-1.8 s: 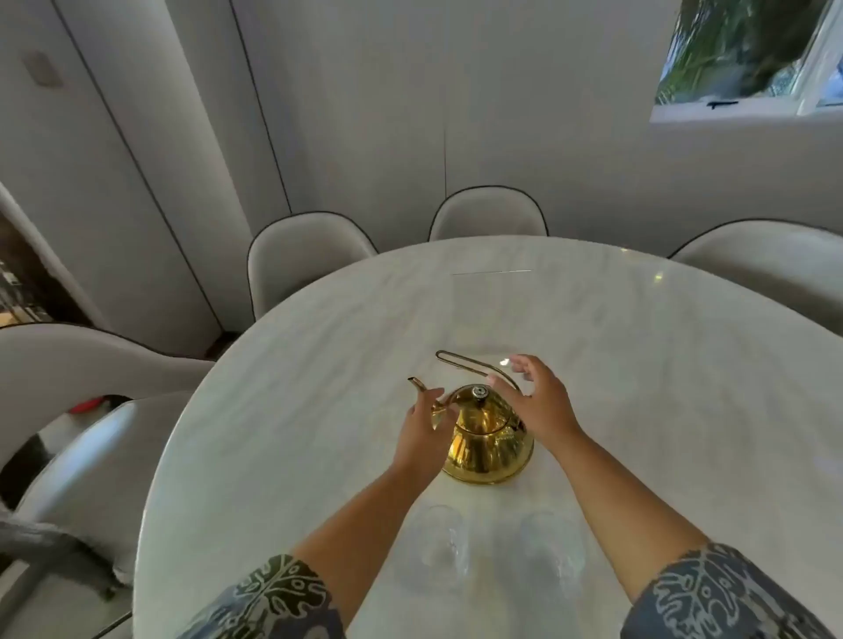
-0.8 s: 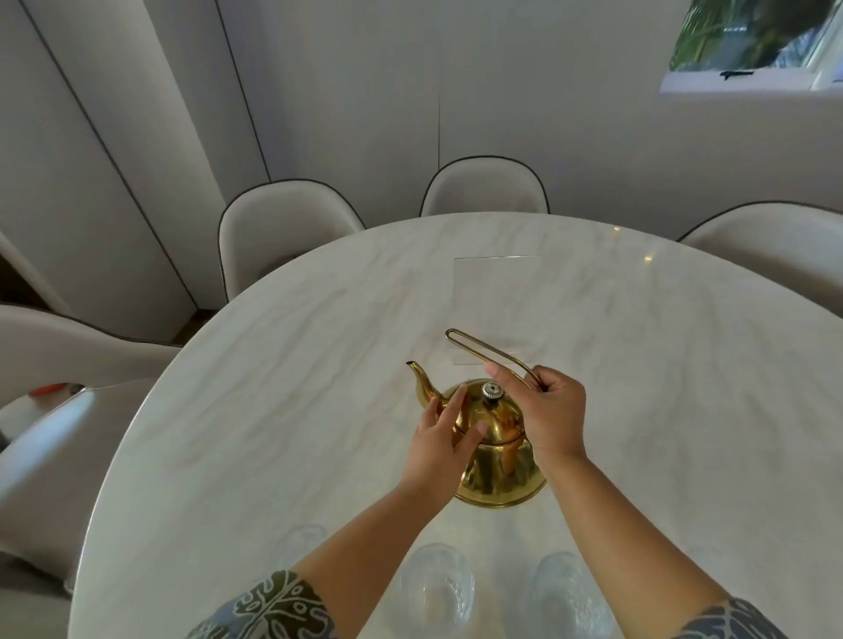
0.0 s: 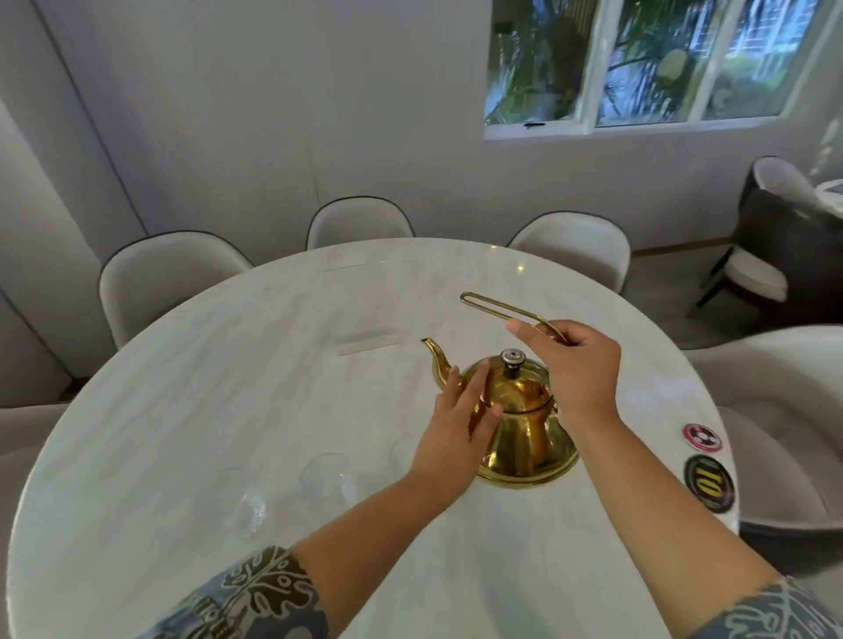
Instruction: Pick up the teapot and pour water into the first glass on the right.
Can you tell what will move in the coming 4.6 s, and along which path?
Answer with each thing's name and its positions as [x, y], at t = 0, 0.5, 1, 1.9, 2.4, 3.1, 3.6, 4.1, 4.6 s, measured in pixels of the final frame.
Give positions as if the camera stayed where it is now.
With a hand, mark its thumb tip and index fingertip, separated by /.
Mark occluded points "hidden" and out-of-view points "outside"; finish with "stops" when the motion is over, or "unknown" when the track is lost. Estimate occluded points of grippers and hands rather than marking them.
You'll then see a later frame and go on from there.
gold metal teapot: [518, 419] [605, 489] [599, 488] [600, 476] [600, 472] [599, 459] [602, 457] [603, 462] [600, 490]
left hand: [501, 403]/[491, 359] [595, 487]/[582, 431] [590, 480]/[573, 430] [586, 466]/[569, 424] [583, 461]/[567, 420] [581, 452]/[566, 413] [583, 449]/[567, 410] [584, 451]/[567, 410] [591, 483]/[576, 432]
right hand: [510, 319]/[526, 336] [583, 381]/[592, 366] [557, 376]/[566, 368] [532, 369]/[545, 361] [525, 367]/[538, 361] [520, 362]/[532, 355] [519, 359]/[533, 351] [524, 359]/[537, 353] [563, 382]/[573, 377]

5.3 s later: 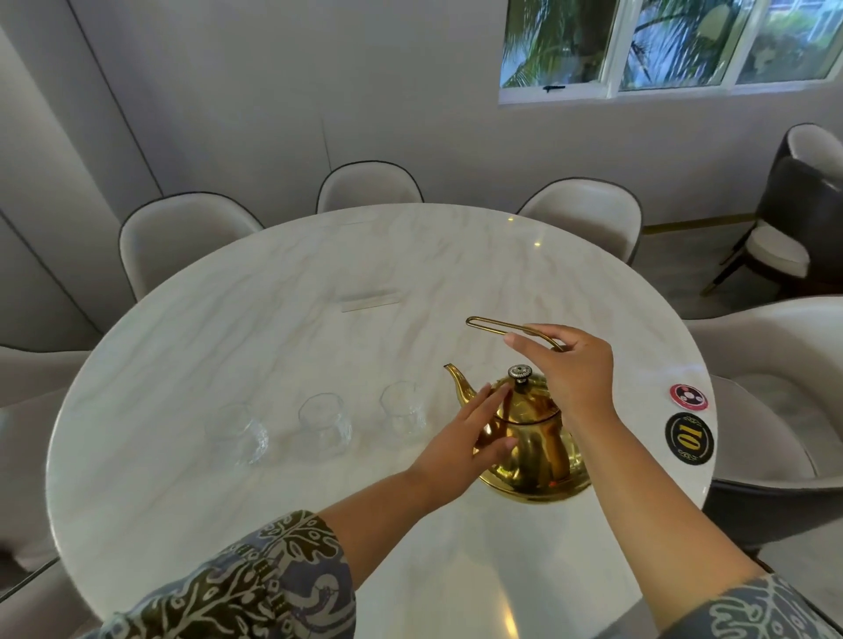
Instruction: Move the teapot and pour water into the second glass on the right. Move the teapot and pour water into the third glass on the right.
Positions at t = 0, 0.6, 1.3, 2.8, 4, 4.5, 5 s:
gold metal teapot: [529, 436] [472, 442] [463, 423] [467, 405] [473, 417] [467, 443] [407, 442]
left hand: [517, 436]/[510, 383] [460, 442]/[455, 391] [452, 423]/[443, 377] [450, 408]/[440, 370] [460, 418]/[452, 374] [453, 446]/[452, 391] [391, 447]/[387, 391]
right hand: [511, 328]/[524, 321] [426, 333]/[444, 329] [402, 330]/[420, 324] [388, 324]/[407, 318] [409, 323]/[429, 316] [435, 334]/[455, 330] [365, 331]/[389, 323]

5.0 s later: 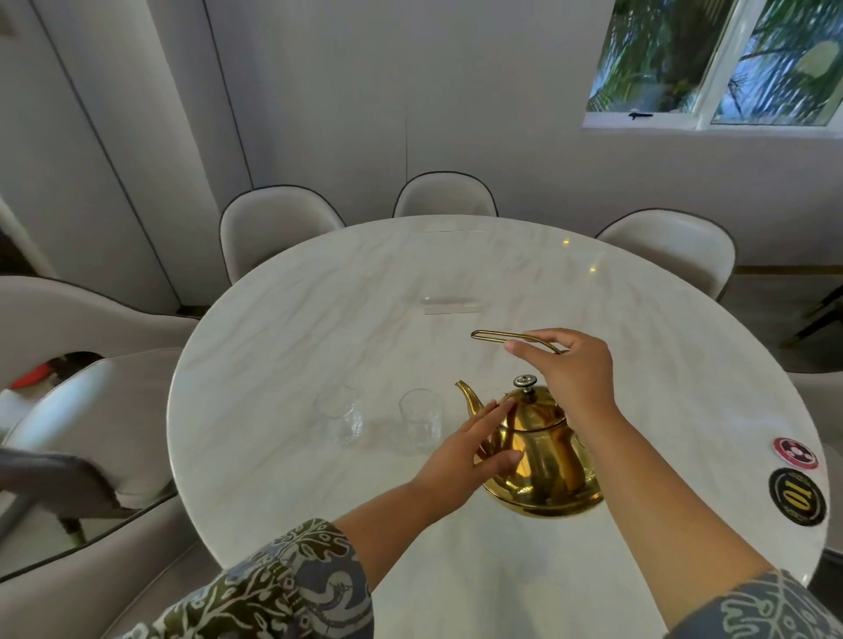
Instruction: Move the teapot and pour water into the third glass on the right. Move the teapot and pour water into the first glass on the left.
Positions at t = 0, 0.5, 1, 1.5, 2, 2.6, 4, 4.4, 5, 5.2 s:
gold metal teapot: [537, 448] [487, 443] [488, 438] [495, 431] [499, 422] [501, 416] [507, 409] [507, 426] [469, 421] [439, 416]
left hand: [522, 450]/[515, 396] [477, 443]/[469, 395] [467, 435]/[463, 393] [473, 427]/[468, 387] [476, 417]/[468, 381] [481, 411]/[469, 373] [484, 411]/[470, 374] [496, 424]/[484, 377] [453, 426]/[443, 374] [420, 421]/[413, 373]
right hand: [508, 336]/[523, 331] [443, 335]/[462, 329] [435, 333]/[452, 327] [436, 332]/[454, 325] [434, 329]/[450, 324] [430, 330]/[443, 324] [431, 326]/[442, 320] [458, 326]/[472, 319] [433, 315]/[446, 307] [395, 311]/[408, 306]

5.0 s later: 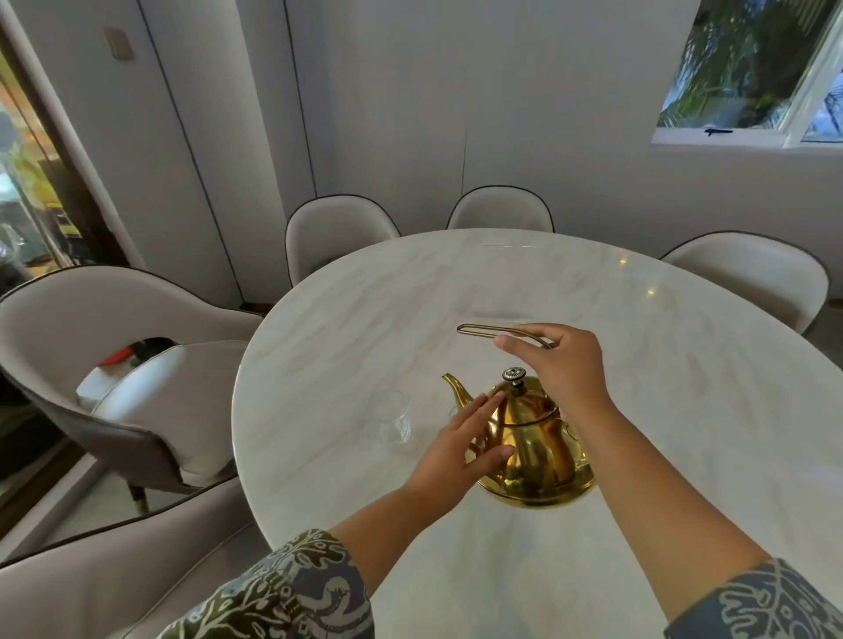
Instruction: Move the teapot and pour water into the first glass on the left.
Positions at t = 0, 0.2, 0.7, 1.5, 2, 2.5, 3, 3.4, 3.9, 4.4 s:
gold metal teapot: [528, 440] [498, 432] [453, 421] [447, 410] [450, 408] [453, 406] [455, 404] [455, 401] stops
left hand: [511, 443]/[503, 390] [478, 435]/[472, 386] [435, 423]/[430, 381] [431, 409]/[424, 372] [430, 412]/[425, 375] [429, 410]/[422, 376] [427, 407]/[421, 375] [426, 405]/[418, 374] [426, 400]/[417, 368] [428, 399]/[415, 366]
right hand: [498, 331]/[510, 323] [460, 323]/[472, 319] [405, 323]/[424, 316] [386, 326]/[403, 319] [384, 331]/[400, 327] [382, 331]/[397, 328] [377, 332]/[396, 328] [375, 328]/[393, 322] stops

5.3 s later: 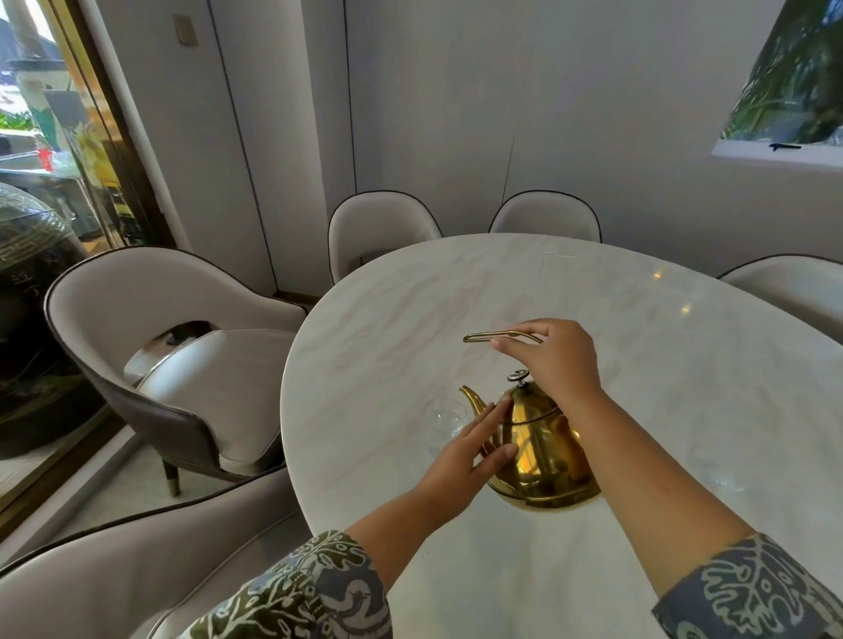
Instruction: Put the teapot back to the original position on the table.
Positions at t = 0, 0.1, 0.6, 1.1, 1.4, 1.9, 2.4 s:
gold metal teapot: [536, 444] [537, 449] [550, 454] [616, 380] [615, 360] [586, 368] [578, 376]
left hand: [521, 442]/[515, 394] [517, 446]/[515, 399] [530, 457]/[532, 402] [602, 388]/[597, 335] [596, 371]/[597, 323] [573, 379]/[574, 344] [568, 384]/[565, 355]
right hand: [494, 332]/[510, 323] [502, 336]/[517, 329] [537, 338]/[548, 332] [619, 282]/[624, 276] [618, 286]/[624, 280] [587, 321]/[595, 314] [581, 332]/[587, 324]

